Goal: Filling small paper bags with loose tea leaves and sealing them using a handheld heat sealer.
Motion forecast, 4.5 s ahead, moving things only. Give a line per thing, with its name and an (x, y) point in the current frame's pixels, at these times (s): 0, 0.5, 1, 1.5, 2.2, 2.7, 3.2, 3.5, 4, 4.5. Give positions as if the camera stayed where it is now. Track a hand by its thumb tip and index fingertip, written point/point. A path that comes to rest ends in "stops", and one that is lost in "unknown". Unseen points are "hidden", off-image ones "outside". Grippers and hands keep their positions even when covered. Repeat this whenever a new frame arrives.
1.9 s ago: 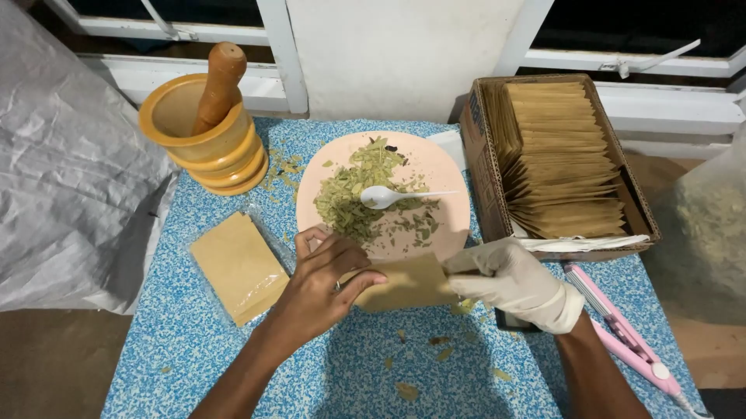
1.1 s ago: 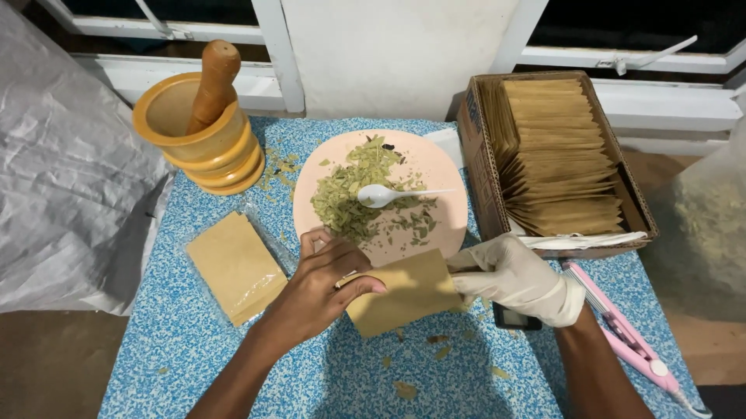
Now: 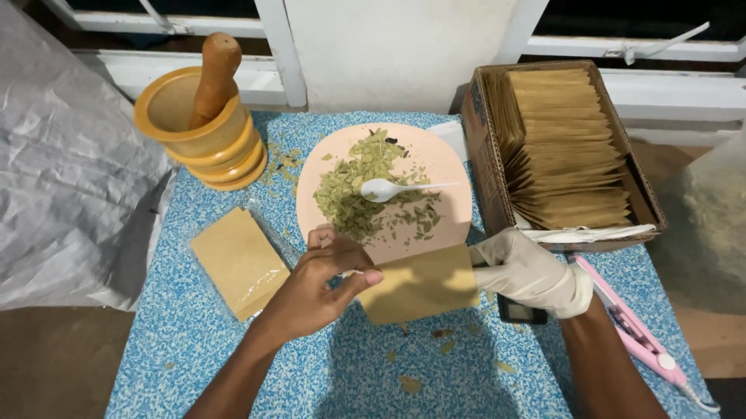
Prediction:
brown paper pouch: (415, 285) (414, 296) (395, 297) (390, 294) (376, 281) (369, 268) (383, 267) (387, 271) (389, 275) (390, 279)
white tea bag: (350, 274) (361, 265) (397, 235) (408, 235) (393, 229) (379, 216) (387, 218) (397, 224) (403, 231) (407, 234)
left hand: (379, 276)/(371, 285) (366, 269)/(367, 273) (411, 304)/(397, 240) (423, 352)/(405, 239) (415, 321)/(393, 235) (412, 301)/(375, 228) (413, 303)/(382, 228) (409, 303)/(392, 232) (408, 308)/(398, 242) (414, 301)/(401, 246)
right hand: (444, 278)/(454, 290) (452, 288)/(471, 292) (418, 282)/(405, 282) (412, 287)/(403, 296) (407, 291)/(402, 265) (407, 289)/(410, 302) (407, 268)/(423, 309) (400, 280)/(443, 323) (416, 295)/(442, 318) (428, 280)/(462, 337)

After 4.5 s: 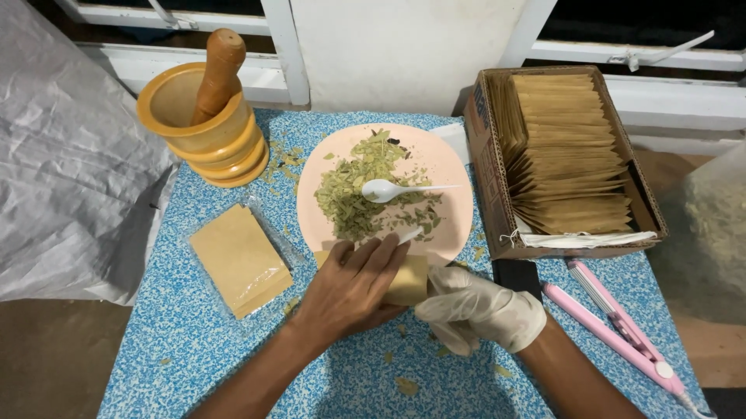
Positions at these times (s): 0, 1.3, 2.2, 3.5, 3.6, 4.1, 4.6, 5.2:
brown paper pouch: (390, 279) (394, 280) (383, 272) (387, 289) (380, 283) (364, 259) (368, 261) (363, 258)
white tea bag: (408, 235) (413, 234) (413, 230) (427, 243) (430, 240) (446, 225) (439, 234) (423, 250)
left hand: (413, 303)/(402, 247) (401, 307)/(407, 244) (410, 299)/(407, 239) (412, 323)/(416, 256) (408, 316)/(405, 242) (398, 280)/(375, 218) (407, 282)/(375, 218) (405, 281)/(368, 216)
right hand: (429, 282)/(461, 340) (419, 316)/(387, 286) (418, 300)/(394, 281) (426, 249)/(425, 246) (431, 245)/(428, 237) (438, 234)/(431, 217) (427, 243)/(447, 218) (411, 263)/(421, 239)

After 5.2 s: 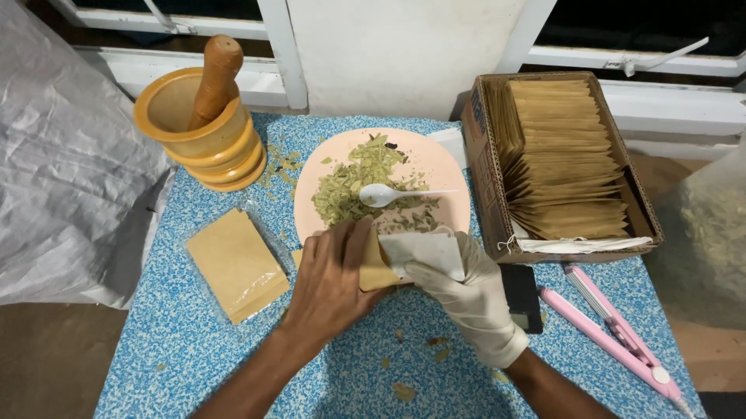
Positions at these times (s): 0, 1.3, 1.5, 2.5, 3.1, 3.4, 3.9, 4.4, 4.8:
white tea bag: (421, 256) (413, 257) (412, 258) (408, 272) (411, 277) (407, 277) (403, 276) (408, 274) (410, 270)
left hand: (403, 287)/(366, 222) (396, 282)/(377, 227) (395, 282)/(380, 227) (385, 290)/(388, 232) (377, 302)/(396, 237) (384, 301)/(387, 238) (390, 303)/(387, 238) (386, 296)/(394, 237) (384, 294)/(391, 235)
right hand: (409, 269)/(418, 245) (398, 271)/(402, 256) (402, 272)/(406, 266) (422, 271)/(417, 267) (416, 255)/(412, 240) (410, 266)/(402, 251) (419, 276)/(405, 258) (403, 278)/(409, 262) (402, 272)/(404, 250)

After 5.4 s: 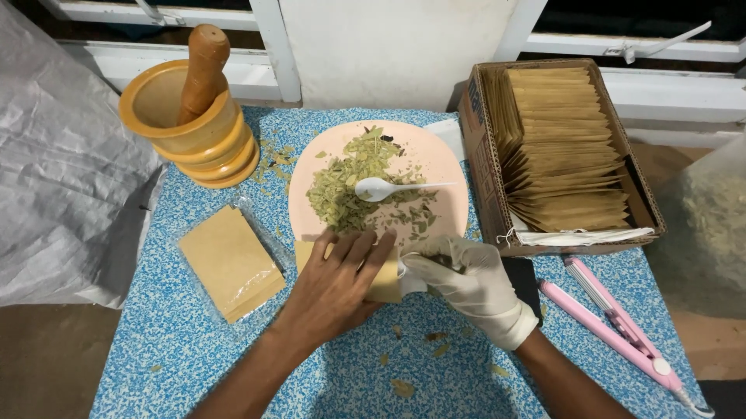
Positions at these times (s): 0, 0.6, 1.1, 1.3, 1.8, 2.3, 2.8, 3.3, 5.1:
brown paper pouch: (367, 272) (370, 273) (376, 277) (376, 278) (382, 280) (374, 276) (361, 281) (362, 288) (379, 293)
white tea bag: (410, 276) (409, 274) (412, 271) (412, 270) (412, 272) (412, 274) (391, 279) (391, 279) hidden
left hand: (381, 295)/(397, 234) (386, 295)/(398, 236) (395, 295)/(405, 241) (395, 295)/(406, 242) (408, 309)/(408, 247) (401, 308)/(397, 240) (386, 315)/(381, 234) (379, 328)/(388, 246) (403, 324)/(402, 263)
right hand: (402, 264)/(406, 267) (397, 264)/(396, 257) (394, 268)/(395, 251) (408, 272)/(403, 257) (423, 269)/(412, 258) (403, 284)/(390, 249) (401, 279)/(386, 266) (419, 294)/(411, 238) (416, 245)/(380, 241)

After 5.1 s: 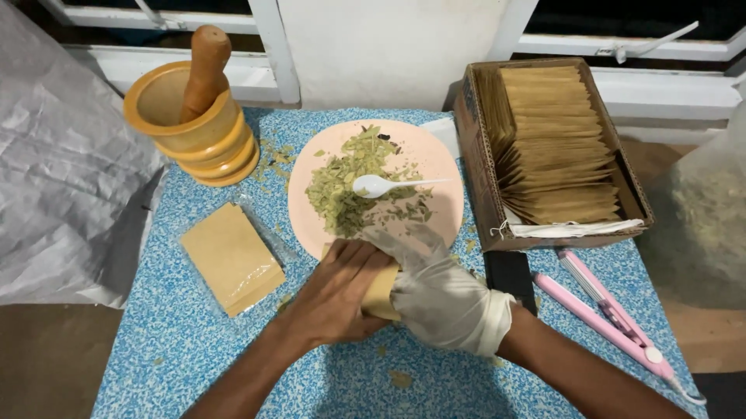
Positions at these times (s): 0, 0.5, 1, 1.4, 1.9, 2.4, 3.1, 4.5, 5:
brown paper pouch: (375, 289) (373, 283) (376, 286) (375, 285) (376, 285) (373, 284) (373, 285) (386, 277) (396, 282)
left hand: (399, 319)/(397, 259) (389, 315)/(395, 253) (396, 322)/(398, 254) (394, 322)/(394, 250) (394, 322)/(396, 253) (390, 319)/(391, 251) (395, 325)/(392, 245) (377, 261)/(372, 248) (394, 274)/(384, 247)
right hand: (412, 242)/(377, 238) (425, 235)/(398, 224) (419, 295)/(434, 237) (433, 299)/(442, 237) (413, 306)/(436, 244) (414, 308)/(438, 242) (406, 303)/(436, 245) (397, 259)/(396, 244) (392, 278)/(390, 253)

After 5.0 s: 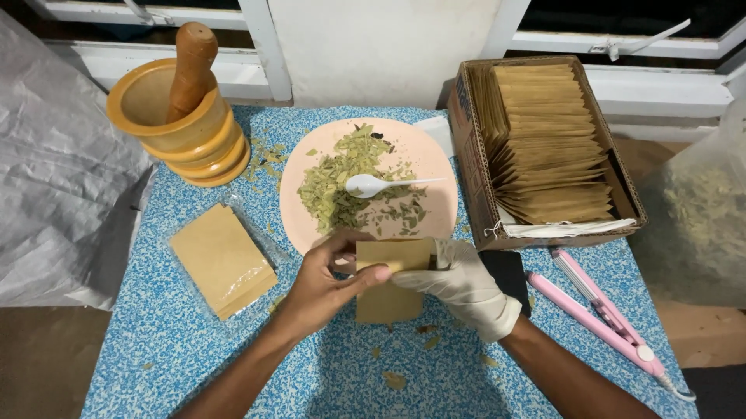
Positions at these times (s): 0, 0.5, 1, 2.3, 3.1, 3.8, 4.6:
left hand: (389, 274)/(379, 246) (382, 267)/(364, 278) (383, 261)/(359, 287) (377, 259)/(366, 273) (375, 256)/(373, 269) (372, 253)/(372, 253) (371, 255)/(372, 257)
right hand: (387, 277)/(384, 252) (378, 270)/(378, 252) (382, 274)/(382, 254) (417, 260)/(411, 253) (415, 264)/(410, 242) (439, 272)/(430, 249) (561, 315)/(593, 277)

